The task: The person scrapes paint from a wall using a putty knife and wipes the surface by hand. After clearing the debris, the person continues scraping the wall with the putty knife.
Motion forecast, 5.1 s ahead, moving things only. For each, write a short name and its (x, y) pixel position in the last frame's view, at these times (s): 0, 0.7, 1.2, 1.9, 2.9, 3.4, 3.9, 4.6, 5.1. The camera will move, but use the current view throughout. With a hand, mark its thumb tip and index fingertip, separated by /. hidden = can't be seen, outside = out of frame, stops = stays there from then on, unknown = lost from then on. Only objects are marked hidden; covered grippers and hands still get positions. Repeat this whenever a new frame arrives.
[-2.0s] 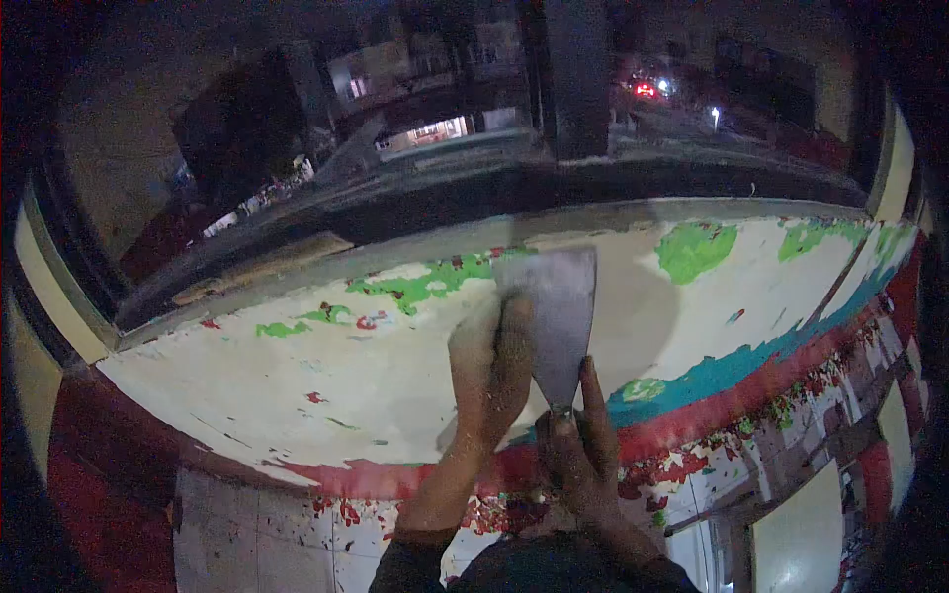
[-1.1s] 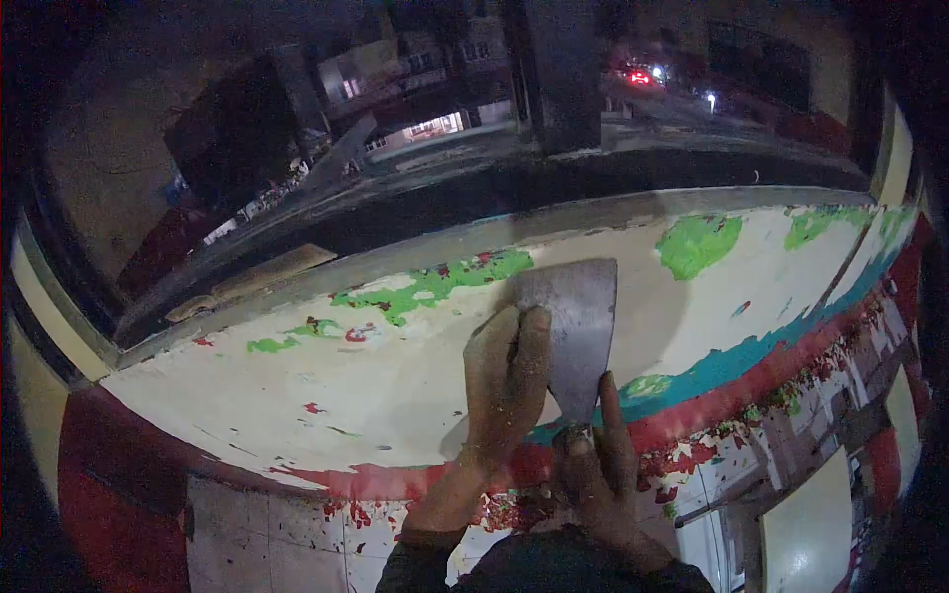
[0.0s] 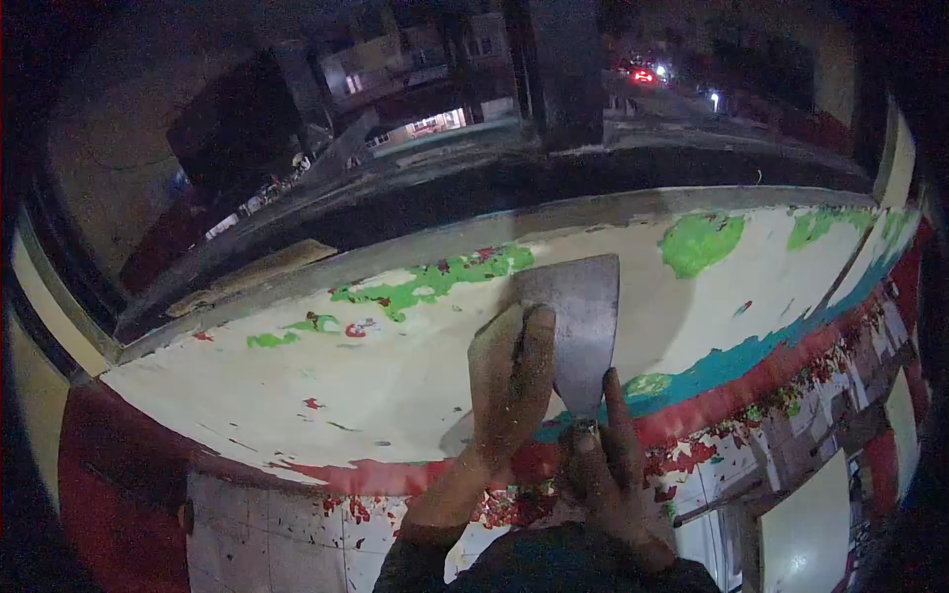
wide metal putty knife: (581, 345) (586, 348) (587, 347) (589, 347) (589, 335) (597, 333) stops
left hand: (541, 310)/(537, 321) (543, 308)/(544, 320) (550, 309)/(548, 329) (547, 307)/(546, 337) (554, 304)/(547, 328) (567, 300)/(555, 326) (566, 304)/(554, 329) (564, 299)/(559, 308) (560, 295)/(554, 313)
right hand: (588, 435)/(608, 376) (592, 431)/(610, 375) (592, 434)/(610, 380) (592, 430)/(610, 374) (595, 429)/(613, 378) (603, 430)/(618, 375) (606, 430)/(620, 376) (605, 425)/(630, 364) (605, 422)/(630, 366)

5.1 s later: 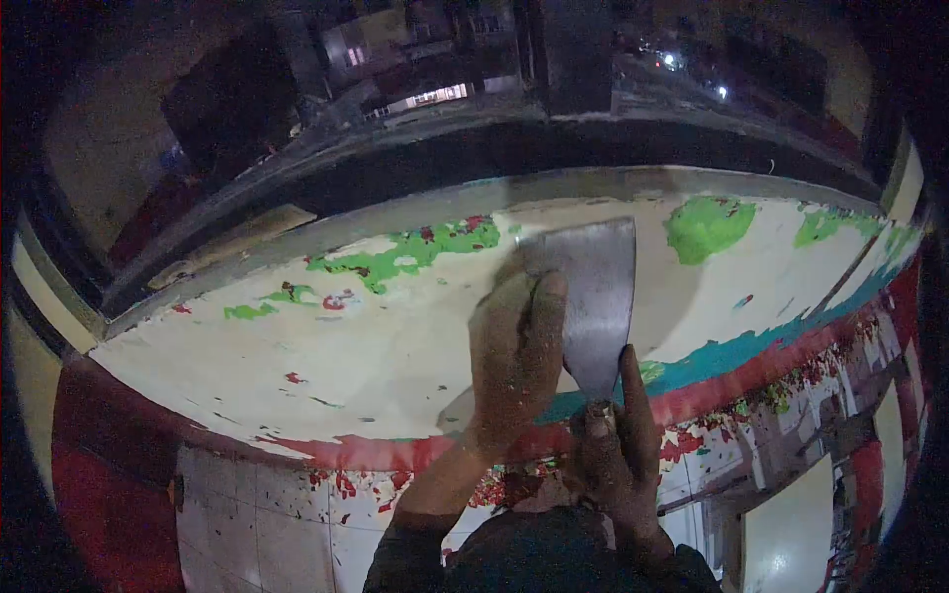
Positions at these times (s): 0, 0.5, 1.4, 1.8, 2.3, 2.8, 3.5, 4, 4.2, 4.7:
wide metal putty knife: (596, 319) (593, 320) (596, 319) (592, 310) (586, 307) (569, 313) (560, 325) (550, 325) (547, 327) (555, 325)
left hand: (554, 272)/(547, 292) (552, 282)/(544, 298) (556, 272)/(545, 279) (551, 268)/(541, 297) (541, 269)/(536, 288) (531, 305)/(522, 318) (517, 286)/(510, 314) (507, 310)/(506, 294) (509, 314)/(504, 295) (513, 284)/(506, 306)
right hand: (596, 413)/(625, 354) (597, 417)/(627, 355) (597, 415)/(622, 352) (592, 417)/(621, 354) (585, 411)/(617, 350) (568, 416)/(609, 356) (566, 425)/(589, 365) (553, 426)/(581, 367) (550, 430)/(577, 370) (555, 424)/(579, 366)

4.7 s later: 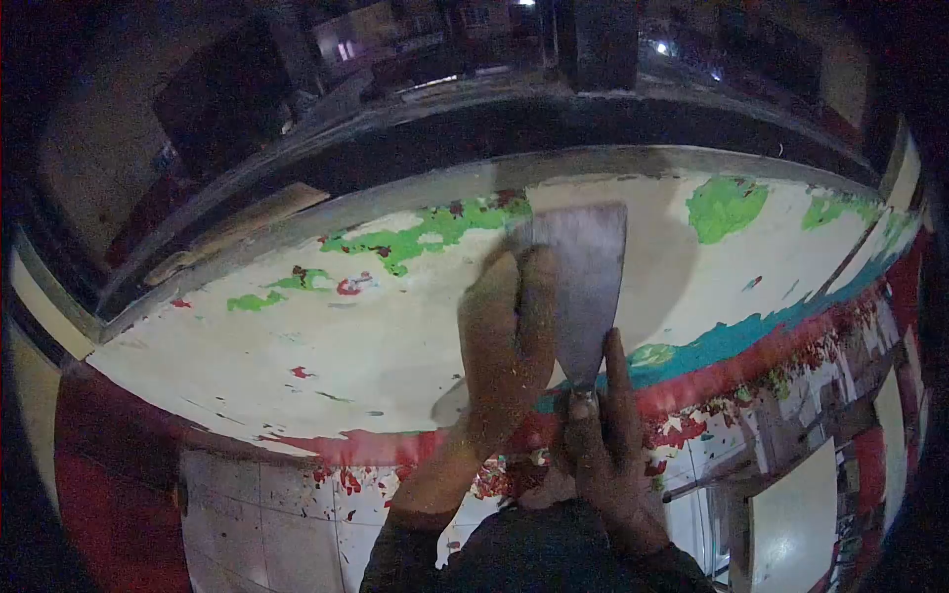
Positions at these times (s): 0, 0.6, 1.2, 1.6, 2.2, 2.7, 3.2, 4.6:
wide metal putty knife: (584, 304) (592, 301) (591, 304) (597, 312) (598, 299) (598, 290) (602, 292) (591, 294)
left hand: (546, 262)/(536, 285) (556, 278)/(544, 291) (557, 262)/(543, 291) (558, 265)/(544, 293) (562, 257)/(553, 280) (560, 251)/(553, 277) (563, 247)/(556, 272) (551, 257)/(546, 293)

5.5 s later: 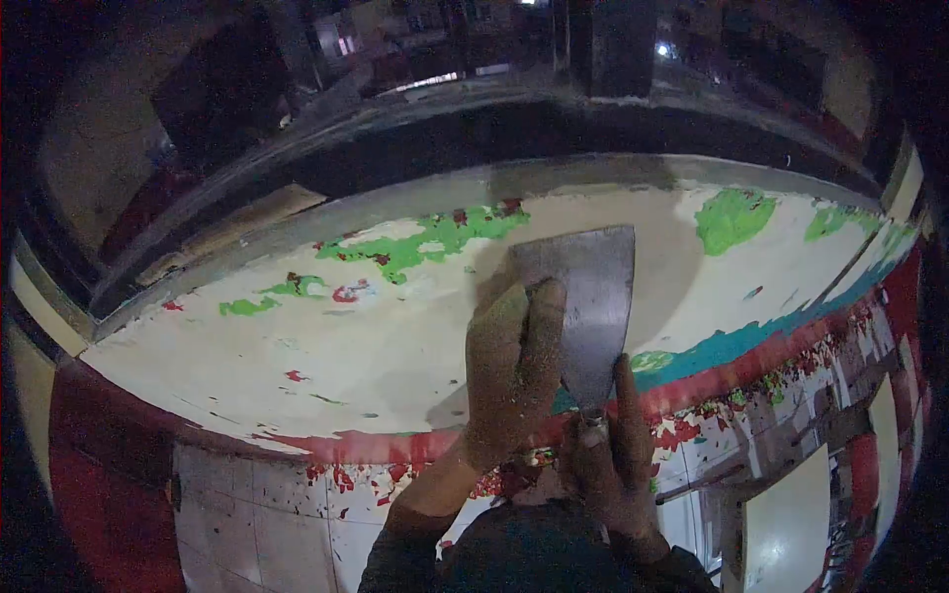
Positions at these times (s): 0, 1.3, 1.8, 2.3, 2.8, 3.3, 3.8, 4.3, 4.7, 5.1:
wide metal putty knife: (592, 326) (596, 314) (600, 307) (600, 306) (603, 308) (591, 320) (583, 324) (577, 329) (572, 317) (562, 322)
left hand: (556, 281)/(546, 306) (555, 263)/(552, 278) (568, 259)/(557, 268) (565, 260)/(559, 281) (566, 255)/(556, 289) (549, 272)/(542, 298) (545, 281)/(541, 303) (539, 288)/(530, 321) (534, 278)/(523, 300) (526, 281)/(511, 307)
right hand: (593, 423)/(617, 359) (593, 414)/(617, 350) (597, 414)/(626, 349) (603, 412)/(626, 347) (602, 415)/(639, 349) (592, 422)/(622, 353) (585, 423)/(608, 360) (577, 428)/(601, 362) (567, 423)/(595, 361) (561, 430)/(587, 364)

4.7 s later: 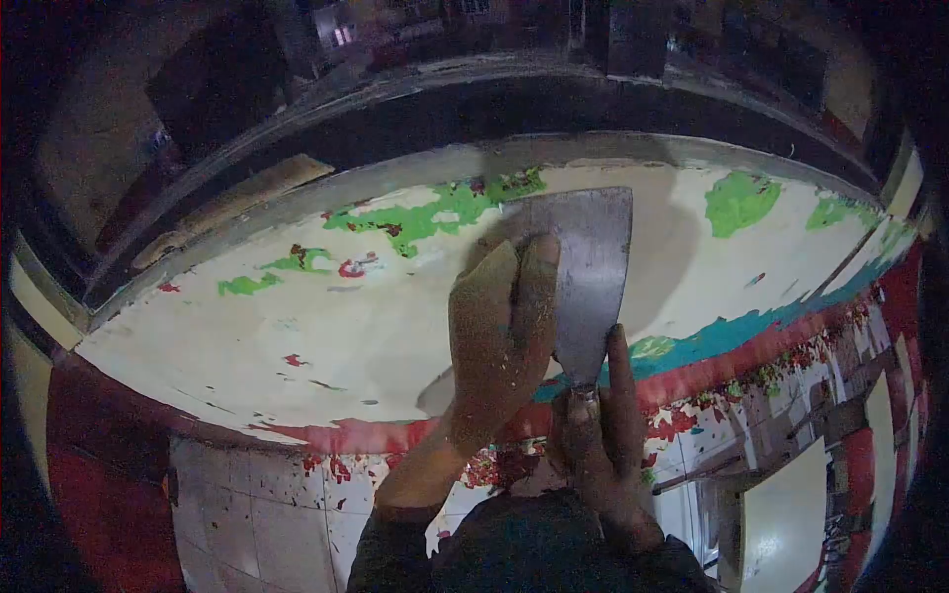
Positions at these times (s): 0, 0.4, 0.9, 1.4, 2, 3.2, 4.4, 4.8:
wide metal putty knife: (586, 294) (576, 299) (567, 306) (563, 307) (574, 290) (585, 300) (603, 294) (609, 287)
left hand: (552, 250)/(537, 275) (542, 254)/(525, 282) (532, 264)/(512, 277) (524, 260)/(515, 262) (541, 243)/(522, 271) (555, 253)/(540, 273) (568, 239)/(555, 254) (574, 252)/(564, 276)
right hand: (581, 404)/(605, 341) (575, 410)/(598, 344) (564, 415)/(591, 354) (555, 413)/(586, 350) (565, 402)/(600, 339) (579, 404)/(605, 342) (596, 399)/(620, 337) (603, 399)/(626, 335)

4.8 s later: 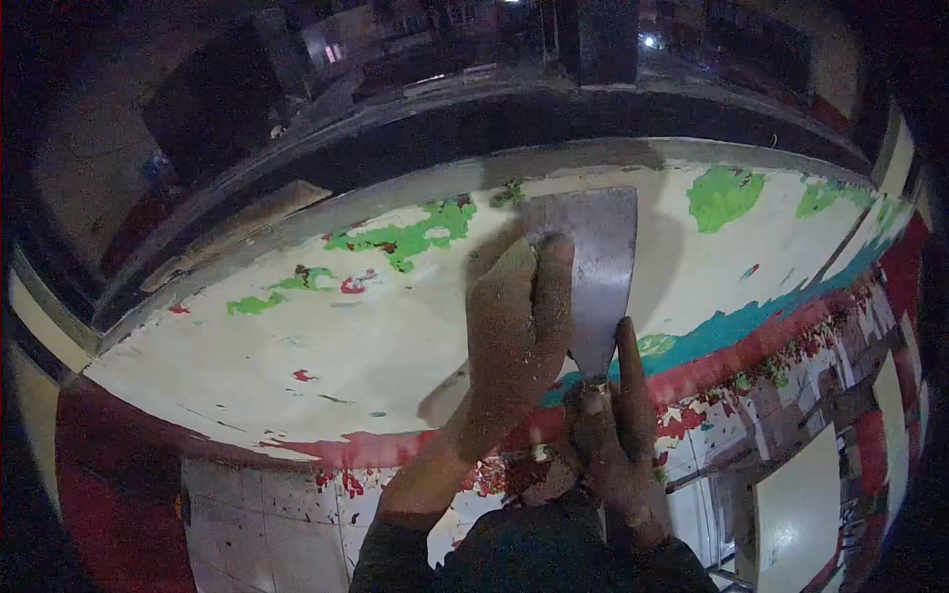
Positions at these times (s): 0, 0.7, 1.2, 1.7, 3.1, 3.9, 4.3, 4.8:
wide metal putty knife: (596, 289) (594, 287) (591, 283) (584, 289) (576, 301) (587, 314) (578, 280) (588, 280)
left hand: (559, 258)/(552, 281) (562, 255)/(549, 269) (555, 260)/(546, 271) (549, 250)/(536, 278) (540, 243)/(521, 277) (551, 296)/(550, 308) (536, 253)/(531, 280) (550, 259)/(544, 283)
right hand: (597, 396)/(618, 334) (599, 394)/(619, 335) (596, 395)/(613, 335) (593, 395)/(607, 338) (578, 404)/(602, 338) (589, 410)/(611, 350) (582, 390)/(606, 328) (594, 391)/(617, 322)

